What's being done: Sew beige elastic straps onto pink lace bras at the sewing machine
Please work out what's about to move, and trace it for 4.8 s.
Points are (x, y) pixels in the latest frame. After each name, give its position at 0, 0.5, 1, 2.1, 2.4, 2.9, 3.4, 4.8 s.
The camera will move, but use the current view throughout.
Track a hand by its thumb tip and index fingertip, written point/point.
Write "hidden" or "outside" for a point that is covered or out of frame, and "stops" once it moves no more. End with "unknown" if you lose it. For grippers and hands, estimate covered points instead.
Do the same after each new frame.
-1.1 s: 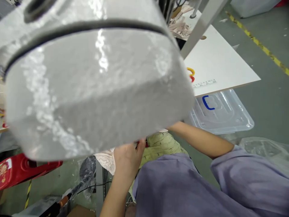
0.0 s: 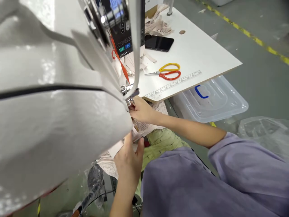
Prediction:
scissors with red and yellow handles: (167, 72) (167, 72) (167, 72) (167, 72) (167, 72) (167, 72) (174, 109) (147, 157)
pink lace bra: (138, 130) (131, 136) (136, 141) (137, 146) (138, 144) (141, 135) (133, 148) (130, 152)
left hand: (137, 140)/(125, 126) (135, 141)/(125, 128) (160, 154)/(135, 140) (138, 148)/(143, 154) (139, 148)/(143, 151) (135, 142)/(136, 149) (128, 150)/(132, 154) (127, 150)/(130, 157)
right hand: (125, 111)/(120, 107) (124, 112)/(121, 108) (142, 137)/(142, 131) (142, 149)/(138, 142) (142, 147)/(139, 144) (153, 112)/(149, 111) (173, 111)/(170, 104) (152, 158)/(145, 149)

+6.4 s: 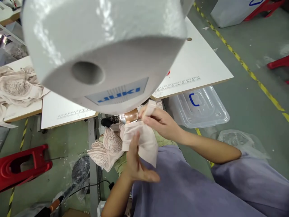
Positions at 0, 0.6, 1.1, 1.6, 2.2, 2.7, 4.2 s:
pink lace bra: (140, 137) (130, 124) (130, 126) (129, 126) (126, 123) (126, 122) (142, 123)
left hand: (157, 170)/(137, 129) (138, 131)/(128, 115) (136, 132)/(126, 117) (133, 130)/(123, 116) (137, 131)/(124, 114) (139, 130)/(124, 113) (150, 142)/(155, 147)
right hand: (143, 117)/(145, 123) (129, 97)/(128, 96) unknown

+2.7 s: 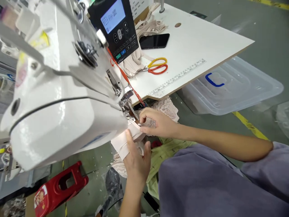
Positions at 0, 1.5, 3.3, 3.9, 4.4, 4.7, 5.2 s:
pink lace bra: (135, 133) (152, 133) (158, 121) (157, 116) stops
pink lace bra: hidden hidden hidden (127, 165) (142, 174) (165, 149) hidden
stack of pink lace bras: (119, 164) (119, 164) (119, 164) (119, 164) (119, 164) (125, 164) (126, 159)
left hand: (146, 143)/(125, 130) (157, 155)/(162, 161) (120, 139)/(118, 138) (129, 183)/(133, 192) (144, 178)/(150, 188) (142, 149)/(136, 142) (136, 147)/(126, 142)
right hand: (139, 128)/(142, 124) (165, 148)/(167, 149) (190, 102)/(194, 99) (148, 179)/(136, 163) (156, 186)/(153, 175) (168, 162)/(177, 157) unknown

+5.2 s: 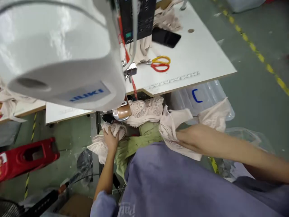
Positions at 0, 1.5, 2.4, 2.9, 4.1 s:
pink lace bra: hidden (141, 131) (168, 151) (153, 132) (150, 128)

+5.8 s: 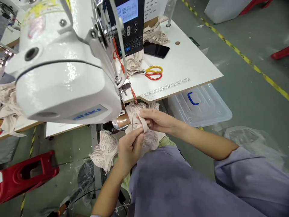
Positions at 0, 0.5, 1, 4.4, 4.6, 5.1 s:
pink lace bra: (145, 137) (130, 131) (128, 141) (129, 134) (132, 130) (132, 130)
beige elastic strap: (143, 122) (129, 113) (123, 121) hidden hidden hidden
left hand: (140, 135)/(144, 130) (119, 127)/(119, 119) (117, 129)/(119, 126) (120, 123)/(124, 120) (119, 126)/(122, 122) (116, 127)/(119, 123)
right hand: (139, 112)/(138, 118) (126, 108)/(129, 107) (121, 106)/(123, 106) (118, 105)/(115, 103) stops

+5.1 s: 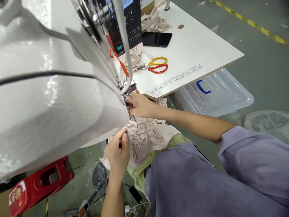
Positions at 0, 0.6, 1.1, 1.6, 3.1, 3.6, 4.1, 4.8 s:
pink lace bra: (144, 139) (145, 139) (150, 149) (160, 166) (178, 172) stops
black thread snips on a red cord: hidden hidden hidden hidden (183, 93) (206, 98) (182, 114) (145, 134)
left hand: (124, 135)/(126, 129) (126, 134)/(126, 129) (135, 141)/(134, 139) (130, 166)/(125, 161) (126, 154)/(128, 148) (127, 148)/(129, 148) (127, 141)/(128, 139) (124, 138)/(125, 141)
right hand: (122, 109)/(119, 107) (126, 107)/(125, 108) (139, 124)/(138, 122) (149, 138)/(148, 134) (183, 86)/(160, 79) (204, 81)/(199, 81) (179, 119)/(178, 118) (150, 131)/(142, 143)

